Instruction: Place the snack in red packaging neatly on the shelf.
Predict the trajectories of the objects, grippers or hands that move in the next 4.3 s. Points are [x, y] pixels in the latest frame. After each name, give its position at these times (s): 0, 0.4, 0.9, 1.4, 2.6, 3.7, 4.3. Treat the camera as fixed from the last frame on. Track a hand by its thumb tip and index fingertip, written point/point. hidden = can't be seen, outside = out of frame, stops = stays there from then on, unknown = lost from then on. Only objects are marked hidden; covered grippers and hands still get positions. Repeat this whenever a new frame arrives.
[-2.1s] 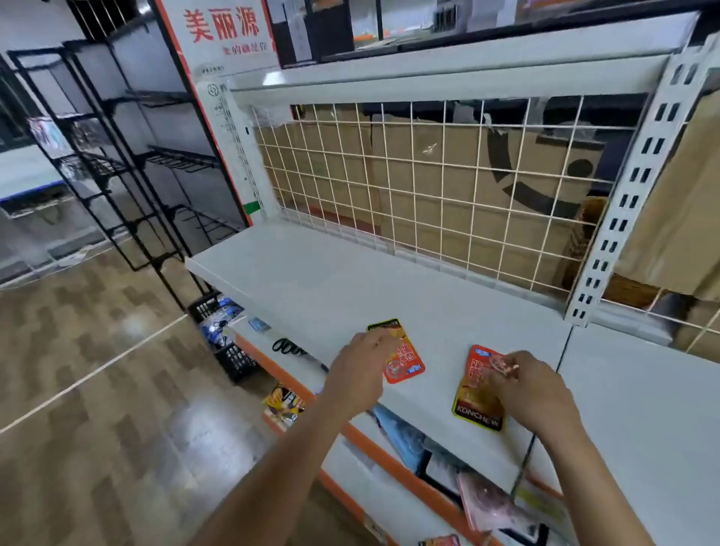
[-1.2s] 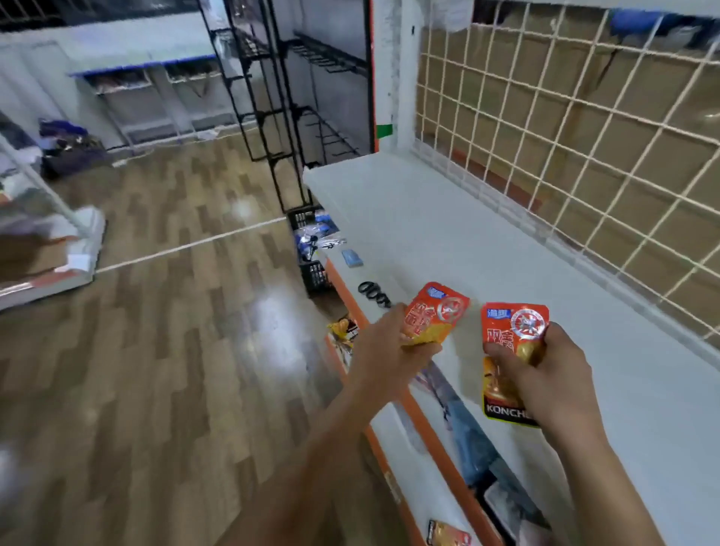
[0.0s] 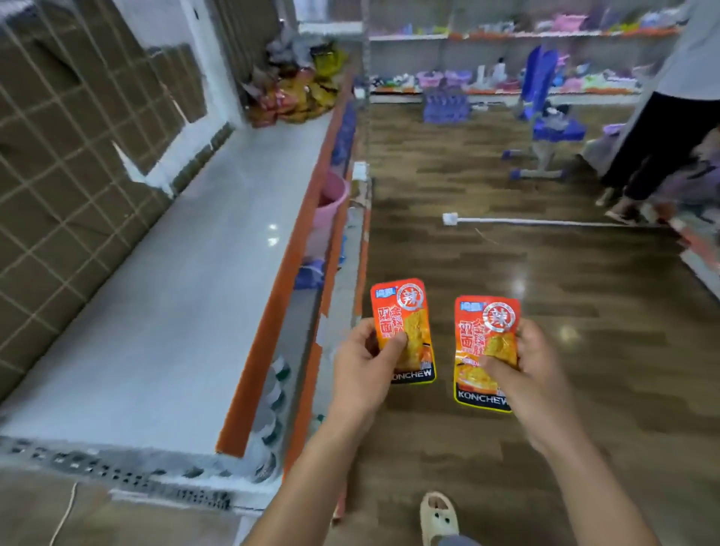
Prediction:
red KONCHEW snack packet: [403, 331] [246, 321] [60, 388] [20, 396] [16, 391] stops
red KONCHEW snack packet: [485, 352] [336, 274] [154, 323] [84, 384] [55, 390] stops
left hand: [400, 334]/[402, 328] [255, 332]/[237, 317] [68, 392]/[56, 384] [43, 420]/[50, 407] [121, 329]/[101, 317] [328, 120]/[316, 113] [297, 99]/[285, 116]
right hand: [478, 365]/[483, 335] [332, 283]/[321, 258] [156, 320]/[134, 286] [75, 373]/[49, 357] [185, 271]/[175, 263] [359, 115]/[355, 110] [325, 90]/[321, 83]

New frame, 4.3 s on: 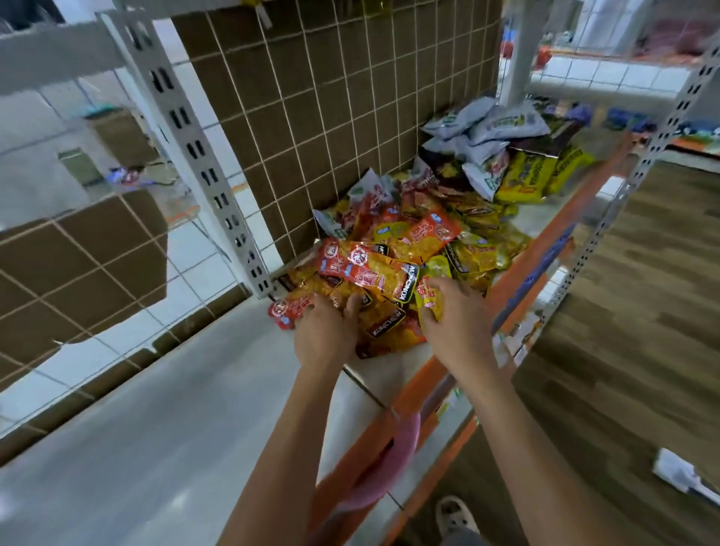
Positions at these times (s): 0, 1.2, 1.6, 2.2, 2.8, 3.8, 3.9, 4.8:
red KONCHEW snack packet: [380, 274] [343, 313] [207, 518] outside outside outside outside outside
red KONCHEW snack packet: hidden [269, 340] outside hidden hidden hidden hidden outside
red KONCHEW snack packet: hidden [338, 277] outside hidden hidden hidden hidden hidden
left hand: [356, 293]/[326, 308] [311, 347]/[280, 333] outside unknown
right hand: [422, 303]/[428, 276] [323, 309]/[321, 296] [167, 543]/[154, 522] outside outside outside outside outside

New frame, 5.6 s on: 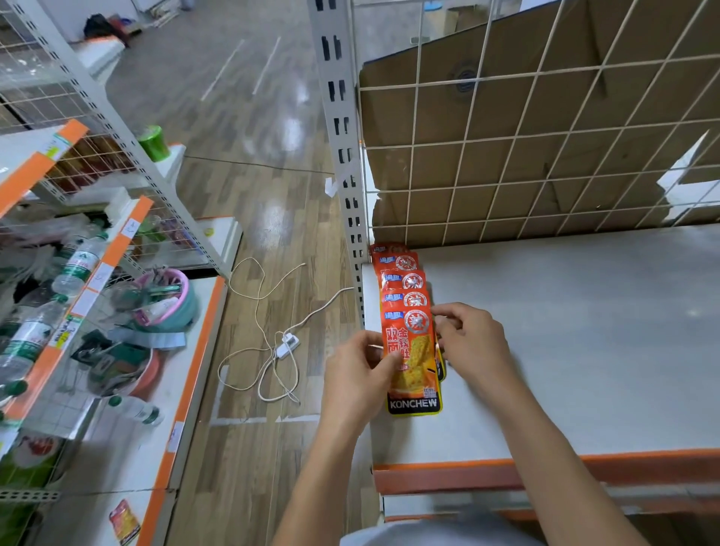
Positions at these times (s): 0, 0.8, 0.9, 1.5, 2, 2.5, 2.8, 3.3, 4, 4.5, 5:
left hand: [399, 351]/[395, 346] [432, 328]/[429, 311] [477, 332]/[473, 310] outside outside outside outside outside outside outside outside
right hand: [438, 311]/[428, 310] [551, 338]/[547, 317] [616, 351]/[614, 330] outside outside outside outside outside outside outside outside

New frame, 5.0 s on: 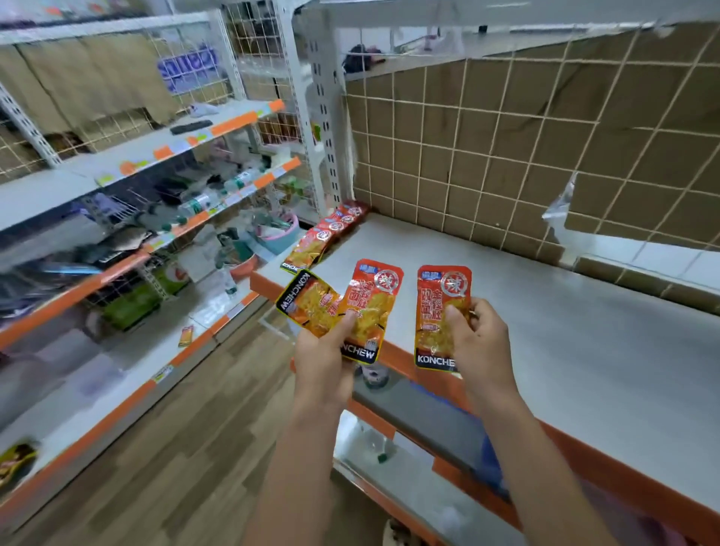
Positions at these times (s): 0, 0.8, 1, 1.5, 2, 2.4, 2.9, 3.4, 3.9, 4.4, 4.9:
red KONCHEW snack packet: [442, 316] [309, 259] [302, 263] [296, 264] stops
red KONCHEW snack packet: [368, 308] [271, 232] [277, 227] [294, 221] [323, 207] [368, 220] [364, 219] [347, 206] stops
red KONCHEW snack packet: [312, 304] [239, 229] [247, 222] [268, 212] [308, 198] [318, 197] [329, 194] [334, 179] [392, 211] [364, 230] [362, 229]
left hand: [355, 314]/[346, 306] [263, 238]/[260, 235] [269, 231]/[267, 228] [289, 226]/[292, 223] [319, 211]/[322, 211] [320, 196]/[322, 195] [327, 191]/[330, 193] [334, 187]/[331, 182] [342, 204]/[345, 197] [340, 213]/[346, 206] [339, 215]/[346, 207]
right hand: [448, 304]/[445, 304] [318, 252]/[319, 252] [313, 256]/[316, 256] [310, 254]/[320, 250] [338, 217]/[340, 210] [384, 225]/[390, 219] [382, 226]/[387, 220] [373, 217]/[367, 211] [402, 201]/[394, 203] [375, 219]/[385, 211] [370, 219]/[381, 215]

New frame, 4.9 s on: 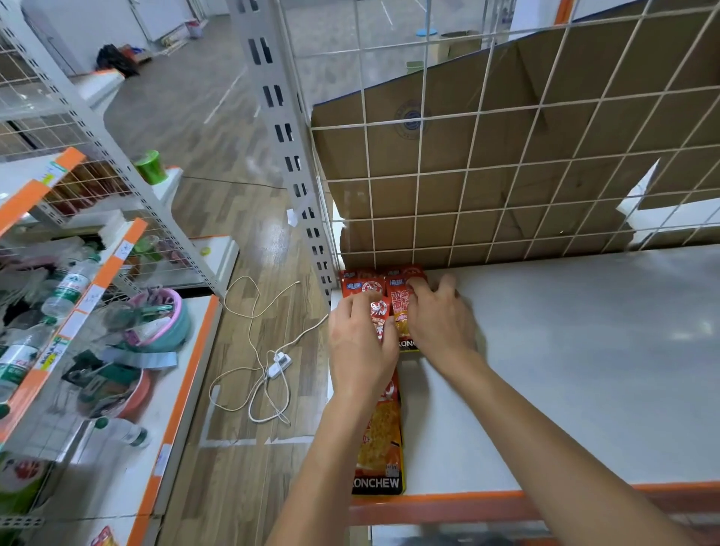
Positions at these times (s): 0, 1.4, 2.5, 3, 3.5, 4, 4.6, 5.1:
red KONCHEW snack packet: [405, 312] hidden hidden hidden hidden hidden [410, 298] [410, 298]
left hand: [387, 317]/[379, 296] outside outside outside outside outside outside outside
right hand: [414, 294]/[414, 279] outside outside outside outside outside outside outside

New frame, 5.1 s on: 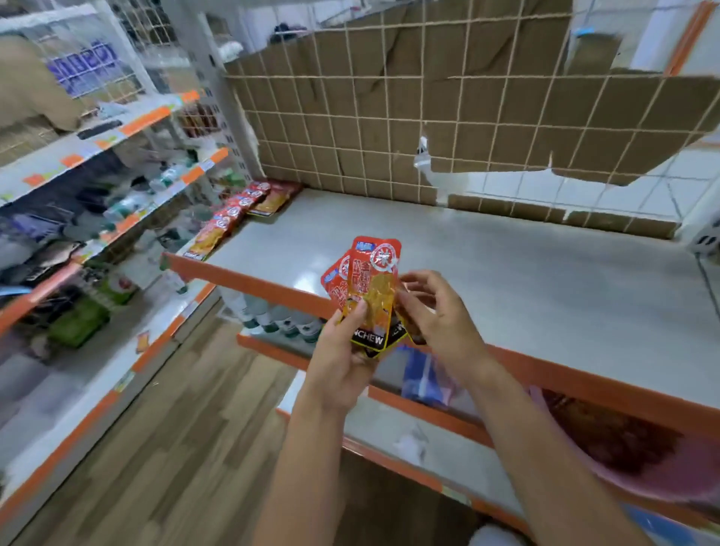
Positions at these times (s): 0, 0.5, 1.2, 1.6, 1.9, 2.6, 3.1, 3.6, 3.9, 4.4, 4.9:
red KONCHEW snack packet: [403, 315] [296, 267] [272, 206] [276, 215] [279, 218] [280, 219] [262, 187] stops
red KONCHEW snack packet: [372, 293] [239, 268] [203, 197] [216, 182] [221, 184] [235, 196] [241, 201] [268, 218] [269, 222] [263, 209] [256, 195]
red KONCHEW snack packet: [341, 284] [222, 284] [210, 213] [219, 202] [223, 202] [228, 179] [232, 187] [233, 194] [236, 192] [258, 210] [261, 235]
left hand: [368, 301]/[384, 291] [250, 279]/[252, 269] [212, 208]/[214, 199] [209, 185]/[224, 188] [213, 182]/[231, 190] [228, 186]/[240, 186] [239, 191]/[241, 187] [225, 181]/[234, 183] [226, 182]/[232, 182] [240, 194]/[245, 188] [236, 205]/[239, 198]
right hand: [391, 290]/[394, 278] [291, 250]/[284, 249] [275, 204]/[266, 198] [277, 207]/[280, 202] [279, 208]/[289, 205] [277, 204]/[293, 193] [257, 183]/[269, 183] [273, 214]/[273, 208] [271, 214]/[280, 210] [256, 203]/[262, 198] [257, 223]/[263, 221]

